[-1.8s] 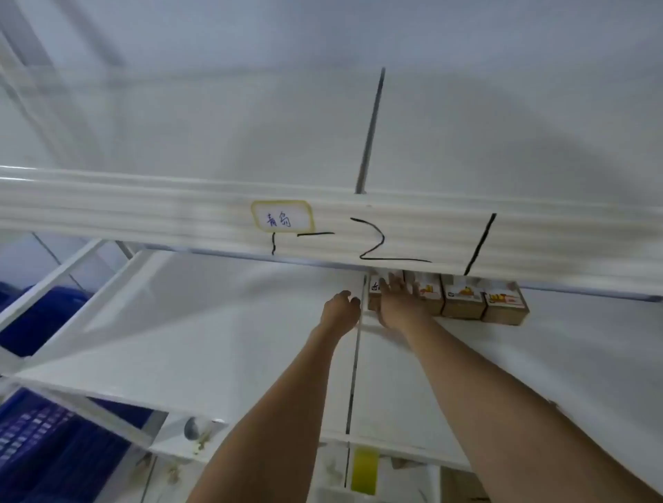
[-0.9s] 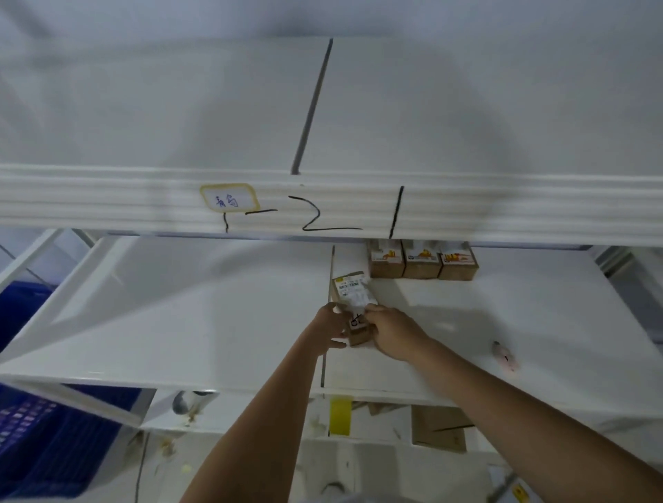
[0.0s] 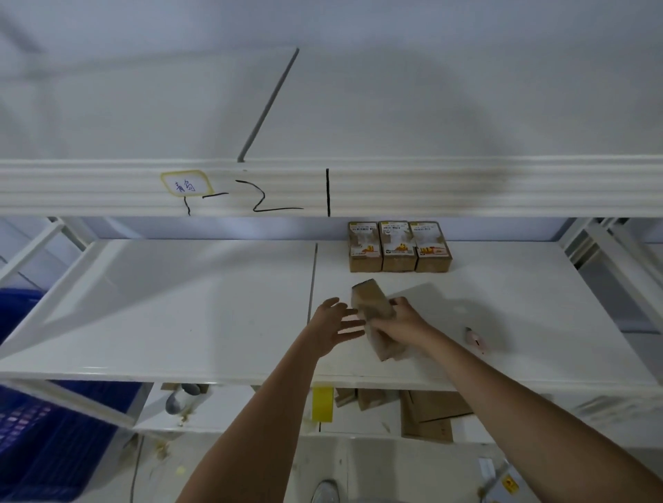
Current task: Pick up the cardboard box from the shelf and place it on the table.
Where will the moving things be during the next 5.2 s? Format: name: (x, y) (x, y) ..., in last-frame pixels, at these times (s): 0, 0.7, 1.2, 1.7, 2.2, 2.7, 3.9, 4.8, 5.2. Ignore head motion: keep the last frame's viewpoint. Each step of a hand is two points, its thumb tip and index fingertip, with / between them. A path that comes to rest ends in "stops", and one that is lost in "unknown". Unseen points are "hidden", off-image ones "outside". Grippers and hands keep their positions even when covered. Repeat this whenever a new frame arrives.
small brown cardboard box: (377, 318) (392, 336) stops
yellow tape roll: (322, 403) (322, 403) (322, 403) (322, 403) (323, 403) (326, 419) (319, 444) (319, 453) (318, 462)
small pink box cutter: (476, 340) (476, 340) (476, 340) (476, 333) (466, 350) (425, 409) (352, 401) (344, 402) (338, 405)
left hand: (350, 311)/(342, 301) (381, 341)/(372, 331) (379, 333)/(368, 325) (302, 356)/(312, 363) (316, 410)/(310, 399) (327, 408)/(321, 408) (313, 414)/(317, 415) (322, 437)/(321, 428) (321, 439)/(320, 436)
right hand: (364, 322)/(380, 308) (405, 333)/(402, 339) (407, 327)/(412, 336) (476, 340)/(490, 342) (461, 350)/(462, 360) (426, 424)/(423, 410) (350, 398)/(344, 402) (344, 397)/(338, 404) (338, 401)/(332, 407)

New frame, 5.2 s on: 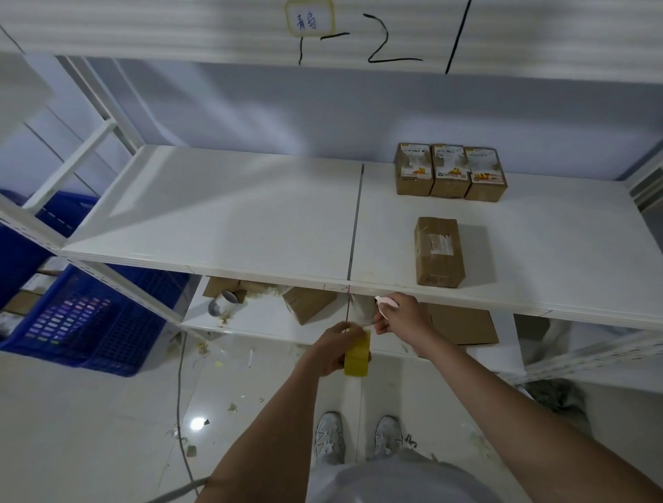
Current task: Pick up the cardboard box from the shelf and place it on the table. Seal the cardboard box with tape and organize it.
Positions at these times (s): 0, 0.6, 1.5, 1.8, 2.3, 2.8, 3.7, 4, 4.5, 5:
yellow tape roll: (357, 354) (352, 365) (345, 382) (343, 382) (335, 399) (382, 350) (416, 300) (400, 290) (331, 293) (306, 314)
small pink box cutter: (385, 304) (381, 306) (356, 332) (353, 333) (381, 338) (461, 306) (515, 275) stops
left hand: (366, 332)/(362, 332) (363, 344)/(359, 344) (354, 345)/(353, 350) (353, 347)/(352, 351) (343, 364)/(342, 367) (385, 316)/(386, 317) (400, 267)/(407, 272) (389, 257)/(394, 262) (341, 278)/(337, 267) (332, 289)/(318, 292)
right hand: (383, 303)/(376, 308) (379, 305)/(373, 308) (354, 332)/(354, 335) (352, 337)/(352, 340) (378, 339)/(375, 336) (461, 308)/(456, 310) (456, 244)/(451, 237) (394, 258)/(391, 258) (344, 262)/(340, 264) (334, 273)/(329, 276)

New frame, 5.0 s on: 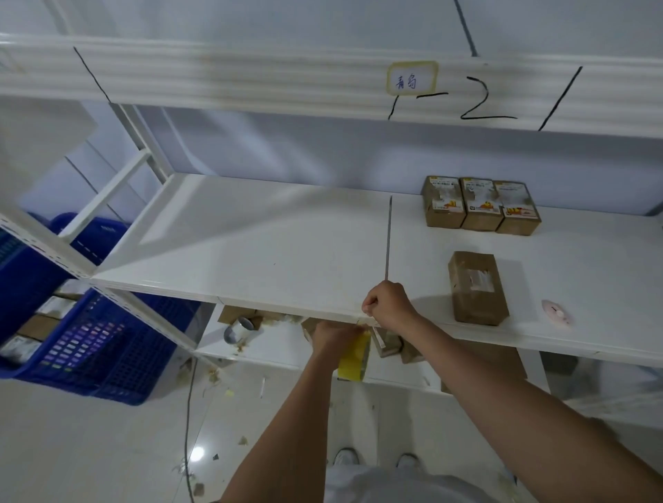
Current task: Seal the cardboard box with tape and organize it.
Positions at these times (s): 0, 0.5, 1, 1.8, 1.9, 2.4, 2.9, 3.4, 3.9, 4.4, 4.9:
yellow tape roll: (354, 356) (353, 346) (353, 344) (351, 334) stops
left hand: (371, 325)/(354, 327) (358, 311)/(345, 324) (356, 309)/(343, 324) (398, 340)/(405, 341) (395, 341)/(401, 339) (395, 338)/(395, 338) (411, 311)/(399, 327) (408, 310)/(412, 326) (407, 317)/(407, 317) (414, 304)/(416, 310) (403, 311)/(406, 317)
right hand: (372, 308)/(366, 311) (377, 303)/(366, 311) (386, 284)/(391, 273) (393, 342)/(392, 339) (400, 343)/(399, 341) (403, 347)/(401, 345) (408, 341)/(418, 337) (409, 322)/(424, 321) (419, 317)/(432, 315) (421, 314)/(432, 309) (415, 320)/(429, 317)

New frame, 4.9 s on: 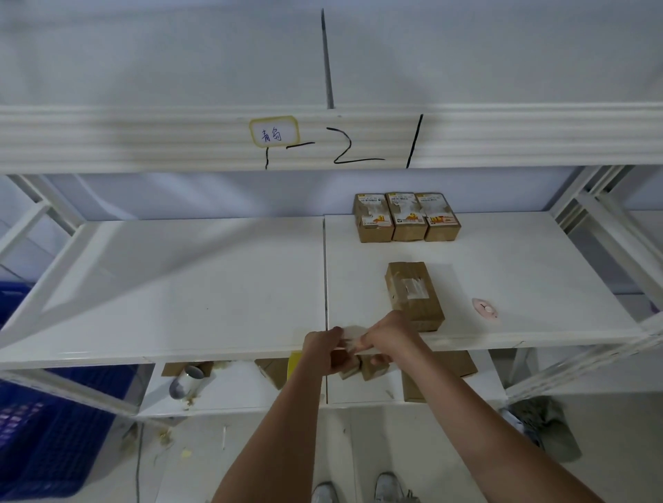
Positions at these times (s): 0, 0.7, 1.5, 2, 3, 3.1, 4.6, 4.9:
left hand: (344, 337)/(348, 342) (332, 327)/(332, 345) (351, 272)/(375, 298) (365, 288)/(366, 297) (393, 281)/(388, 286) (395, 285)/(388, 288) (388, 299)/(379, 303) (387, 300)/(378, 305)
right hand: (353, 346)/(368, 339) (346, 340)/(362, 337) (392, 309)/(396, 307) (412, 308)/(412, 310) (449, 290)/(440, 274) (451, 288)/(447, 283) (442, 290)/(447, 290) (441, 292)/(446, 291)

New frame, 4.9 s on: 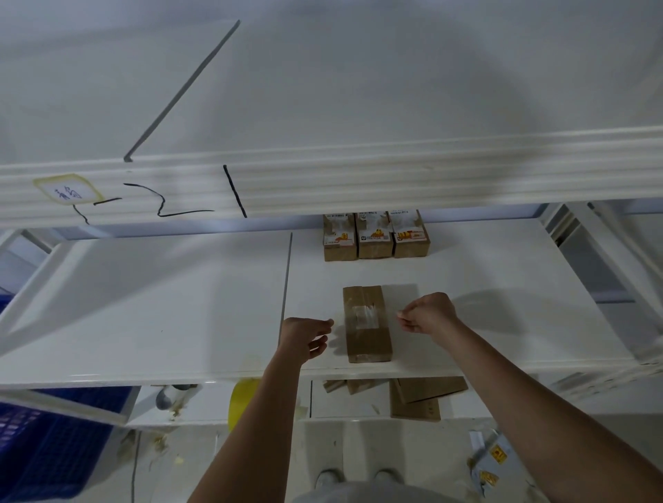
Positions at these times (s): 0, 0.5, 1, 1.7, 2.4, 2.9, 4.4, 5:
left hand: (336, 325)/(328, 330) (341, 333)/(331, 337) (351, 334)/(341, 338) (337, 312)/(337, 321) (348, 319)/(345, 320) (352, 322)/(341, 327) (237, 351)/(242, 359) (239, 394)/(236, 403)
right hand: (397, 316)/(404, 315) (396, 322)/(401, 319) (392, 322)/(394, 318) (393, 315)/(392, 327) (377, 320)/(381, 319) (389, 323)/(391, 322) (320, 347)/(326, 327) (254, 377)/(263, 384)

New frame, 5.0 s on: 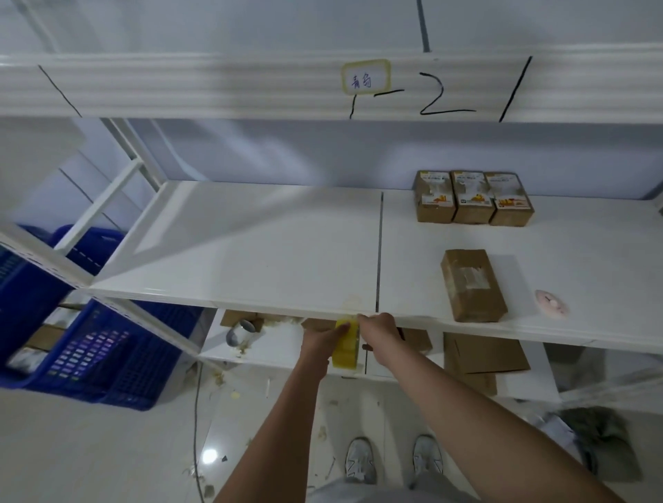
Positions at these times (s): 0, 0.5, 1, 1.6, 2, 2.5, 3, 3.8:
yellow tape roll: (346, 343) (348, 343) (349, 337) (344, 315) (375, 306) (424, 282) (425, 282) (403, 298)
left hand: (348, 326)/(343, 335) (356, 318)/(342, 329) (352, 311)/(344, 325) (359, 287)/(351, 300) (398, 275)/(388, 288) (444, 260)/(437, 270) (453, 258)/(441, 259) (455, 275)/(421, 275)
right hand: (359, 315)/(364, 323) (350, 313)/(362, 318) (356, 313)/(366, 317) (361, 290)/(364, 293) (414, 274)/(415, 279) (477, 259)/(476, 266) (498, 257)/(500, 262) (506, 272)/(509, 281)

